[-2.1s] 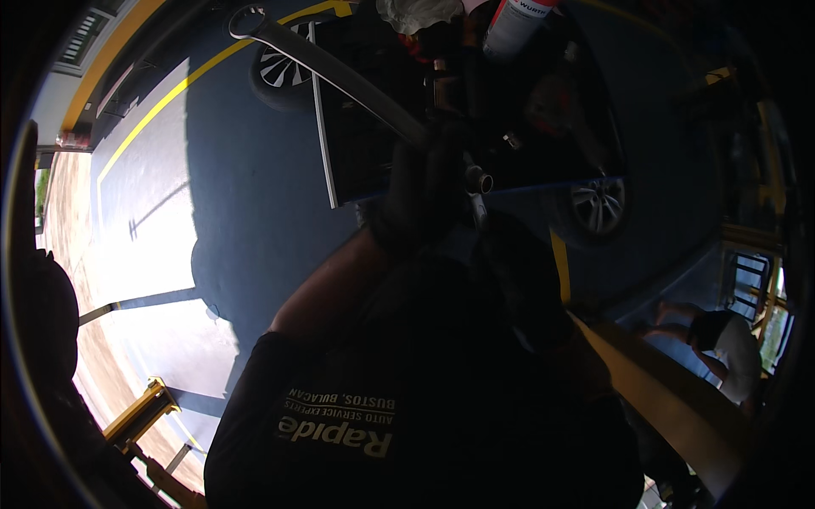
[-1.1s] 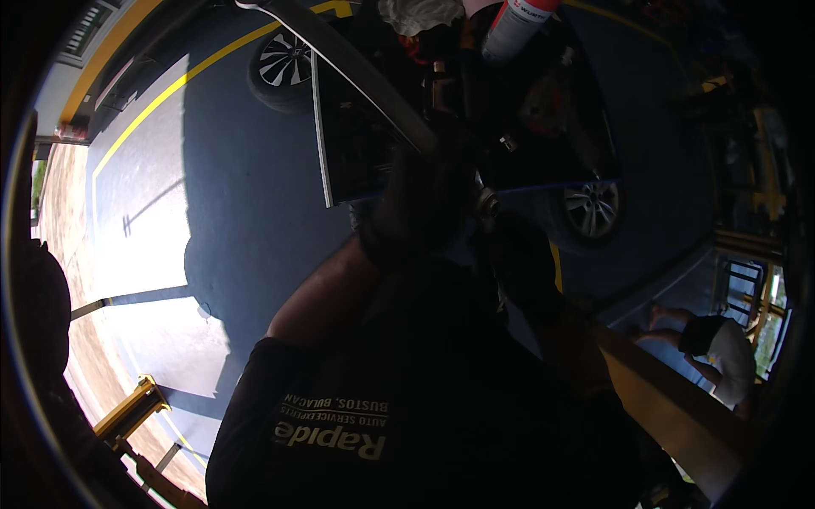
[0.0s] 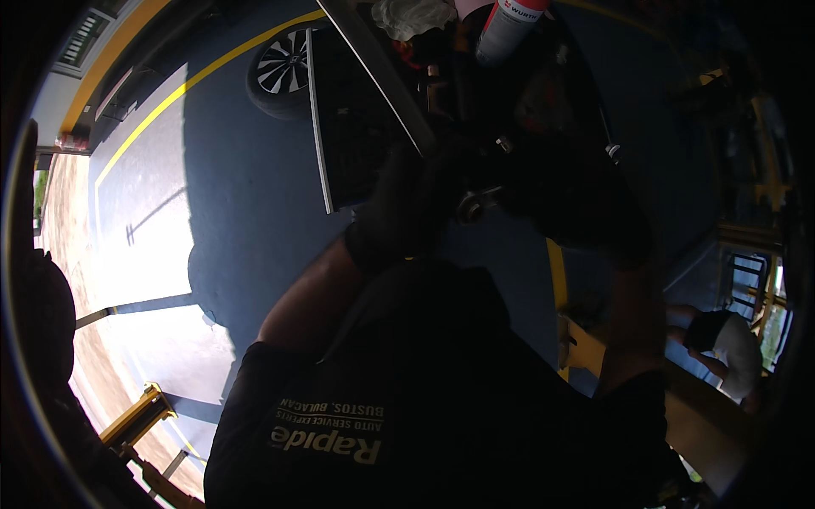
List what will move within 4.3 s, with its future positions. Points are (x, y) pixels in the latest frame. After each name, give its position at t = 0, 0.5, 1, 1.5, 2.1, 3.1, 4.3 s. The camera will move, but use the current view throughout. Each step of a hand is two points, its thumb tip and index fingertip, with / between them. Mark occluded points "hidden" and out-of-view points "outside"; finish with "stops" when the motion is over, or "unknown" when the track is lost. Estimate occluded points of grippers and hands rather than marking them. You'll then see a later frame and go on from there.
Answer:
long silver combination wrench: (386, 84) (352, 95) (321, 117) (321, 105) (323, 98) (452, 131) (503, 112)
silver combination wrench: (541, 178) (511, 177) (499, 149) (471, 175) (494, 170) stops
blue air hose with metal coupler: (469, 207) (452, 188) (408, 199) (407, 188) (431, 208) (585, 206) (557, 191)
left hand: (456, 181)/(466, 145) (439, 146)/(438, 110) (393, 165)/(391, 130) (404, 153)/(392, 121) (424, 153)/(408, 109) (420, 177)/(417, 157) (488, 137)/(493, 119)
right hand: (511, 196)/(507, 162) (503, 206)/(497, 182) (507, 169)/(502, 148) (476, 166)/(472, 136) (428, 180)/(405, 166) (573, 234)/(560, 215) (551, 223)/(550, 200)

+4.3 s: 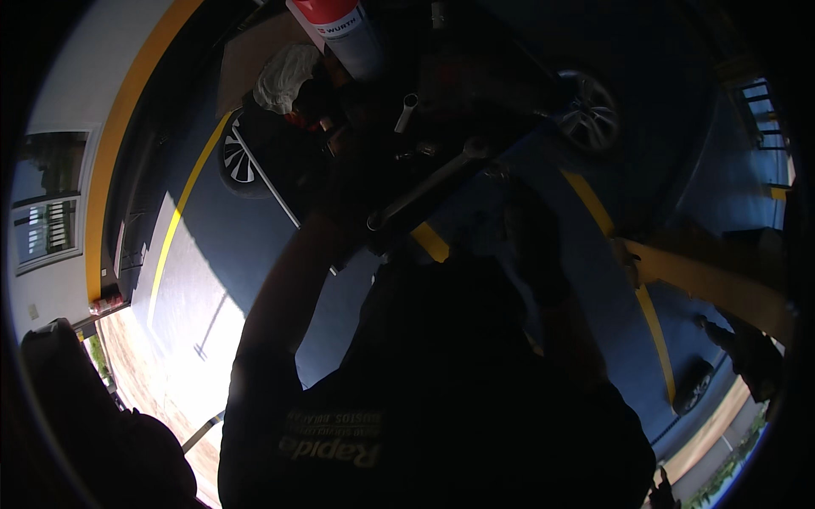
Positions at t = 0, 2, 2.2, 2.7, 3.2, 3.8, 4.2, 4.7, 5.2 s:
long silver combination wrench: (402, 123) (393, 155) stops
blue air hose with metal coupler: (497, 171) (410, 281) (419, 271) (443, 240) (433, 251) (403, 246) (398, 248) (391, 241) (394, 240)
left hand: (405, 156)/(400, 134) (406, 291)/(404, 269) (377, 259)/(392, 235) (435, 234)/(446, 216) (417, 239)/(420, 242) (390, 243)/(402, 229) (386, 257)/(400, 241) (369, 254)/(382, 246) (375, 246)/(391, 233)
right hand: (505, 208)/(495, 184) (445, 302)/(437, 275) (434, 296)/(419, 255) (441, 271)/(463, 225) (437, 273)/(447, 244) (414, 288)/(401, 243) (417, 279)/(401, 240) (408, 283)/(398, 226) (416, 269)/(420, 225)

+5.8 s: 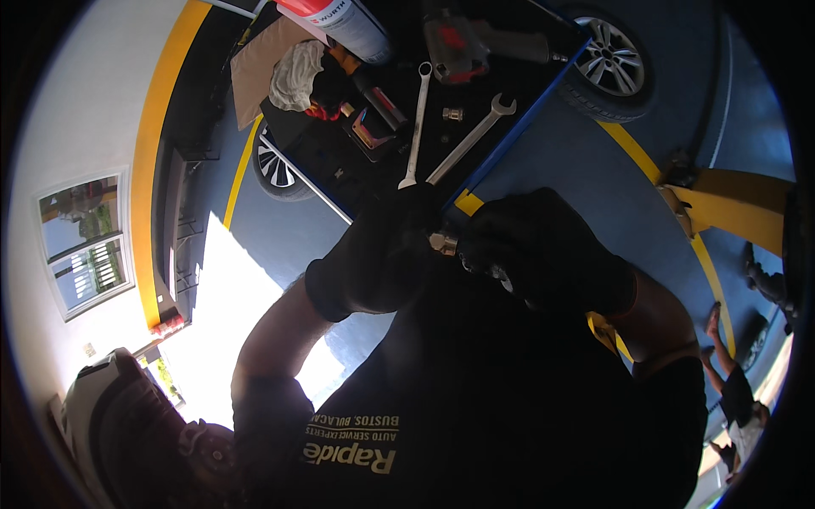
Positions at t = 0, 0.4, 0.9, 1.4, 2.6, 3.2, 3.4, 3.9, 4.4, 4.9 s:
blue air hose with metal coupler: (443, 243) (435, 196) (429, 203) (440, 213) (446, 216) (467, 258) (467, 255) (466, 247) (395, 353) (373, 346)
left hand: (418, 243)/(435, 217) (397, 207)/(413, 185) (414, 225)/(416, 209) (418, 233)/(420, 217) (433, 233)/(432, 223) (450, 265)/(453, 257) (443, 258)/(450, 229) (431, 259)/(452, 224) (402, 358)/(407, 353) (366, 339)/(365, 335)
right hand: (480, 269)/(471, 254) (472, 222)/(462, 183) (449, 237)/(427, 177) (454, 242)/(424, 196) (464, 239)/(450, 207) (486, 293)/(460, 266) (464, 266)/(451, 237) (459, 284)/(457, 259) (401, 361)/(399, 347) (368, 354)/(365, 331)

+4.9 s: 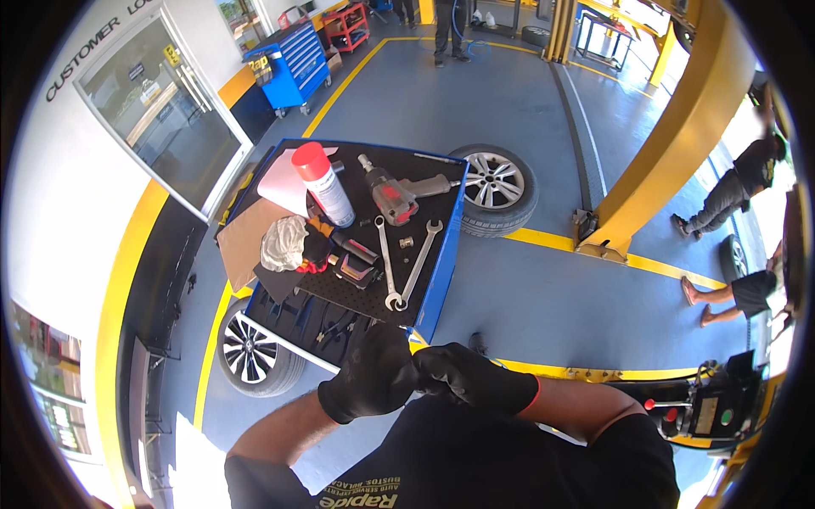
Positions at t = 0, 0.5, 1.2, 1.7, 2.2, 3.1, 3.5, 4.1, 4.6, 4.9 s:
long silver combination wrench: (387, 263) (387, 263) (387, 263) (377, 266) (312, 234) (334, 301) (332, 304) (336, 317) (344, 324) (350, 327)
silver combination wrench: (418, 265) (418, 265) (418, 265) (418, 265) (418, 265) (418, 265) (418, 265) (418, 265) (418, 265) (428, 249)
blue air hose with metal coupler: (418, 377) (415, 317) (444, 291) (438, 277) (405, 293) (389, 311) stops
left hand: (411, 366)/(410, 358) (405, 325)/(409, 309) (393, 287)/(386, 280) (382, 287)/(379, 286) (346, 278)/(330, 253) (359, 292)/(368, 276) (375, 290)/(370, 275) (389, 305)/(377, 286) (378, 310)/(380, 298) (378, 313)/(379, 295)
right hand: (416, 394)/(406, 375) (432, 331)/(419, 303) (447, 296)/(439, 297) (446, 295)/(435, 280) (418, 307)/(406, 288) (395, 311)/(392, 296) (398, 310)/(397, 299) (395, 314)/(394, 304) (420, 307)/(410, 287) (413, 288)/(398, 282)

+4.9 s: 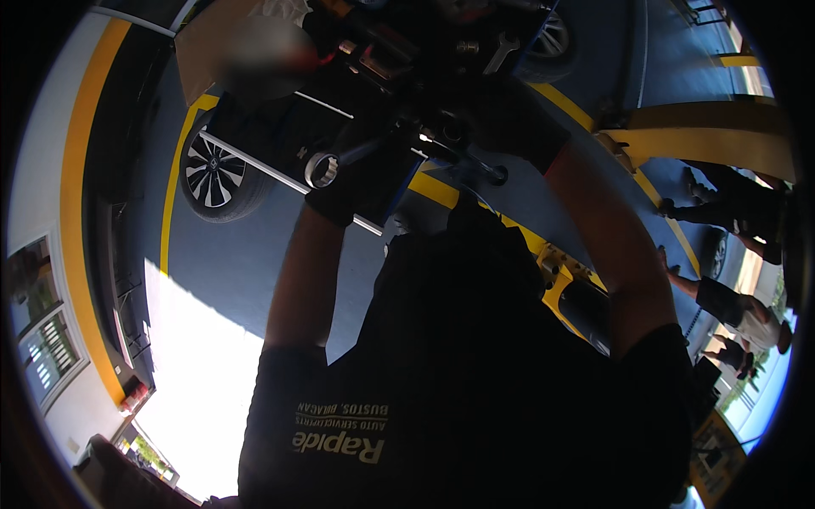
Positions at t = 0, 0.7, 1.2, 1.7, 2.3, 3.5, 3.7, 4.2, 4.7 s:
long silver combination wrench: (360, 153) (365, 144) (369, 143) (381, 163) (377, 121) (382, 131) (404, 92) (434, 60) (405, 125)
silver combination wrench: (490, 67) (482, 84) (439, 90) (469, 69) (459, 121) (483, 99) (482, 115) (468, 154) (481, 69)
left hand: (408, 138)/(412, 111) (369, 156)/(399, 144) (353, 149)/(392, 137) (404, 147)/(408, 122) (403, 145)/(416, 130) (411, 154)/(414, 124) (422, 132)/(426, 112) (442, 117)/(438, 108) (422, 123)/(420, 118)
right hand: (457, 112)/(438, 99) (537, 23)/(476, 34) (445, 90)/(410, 76) outside/(495, 10) (481, 106)/(441, 100) (580, 43)/(513, 58) (535, 78)/(481, 99) (456, 173)/(448, 152) outside/(512, 6)

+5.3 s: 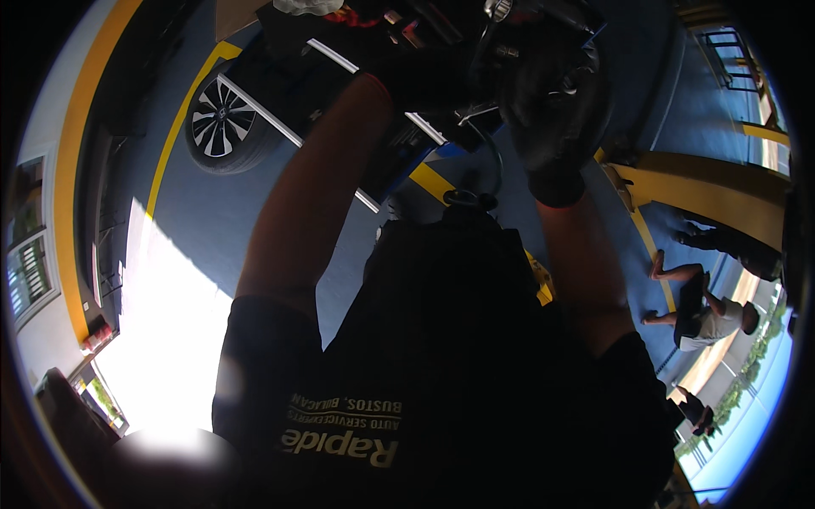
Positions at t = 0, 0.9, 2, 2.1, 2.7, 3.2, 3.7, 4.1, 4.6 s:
long silver combination wrench: (483, 48) (428, 162) (516, 58) (505, 56) (425, 163) (475, 55) (519, 46) (495, 68) (428, 142)
silver combination wrench: (525, 101) (508, 63) (517, 158) (524, 117) (523, 65) (565, 99) (531, 127) (545, 90) (518, 61)
left hand: (489, 98)/(494, 86) (451, 124)/(454, 108) (504, 102)/(505, 73) (506, 106)/(511, 72) (453, 119)/(457, 98) (478, 96)/(478, 87) (489, 84)/(489, 71) (471, 103)/(484, 83) (452, 118)/(468, 96)
right hand: (548, 89)/(531, 61) (561, 4)/(533, 6) (518, 201)/(495, 166) (596, 115)/(543, 96) (590, 10)/(566, 22) (667, 106)/(625, 71) (580, 129)/(541, 113) (596, 72)/(552, 61) (586, 5)/(566, 9)

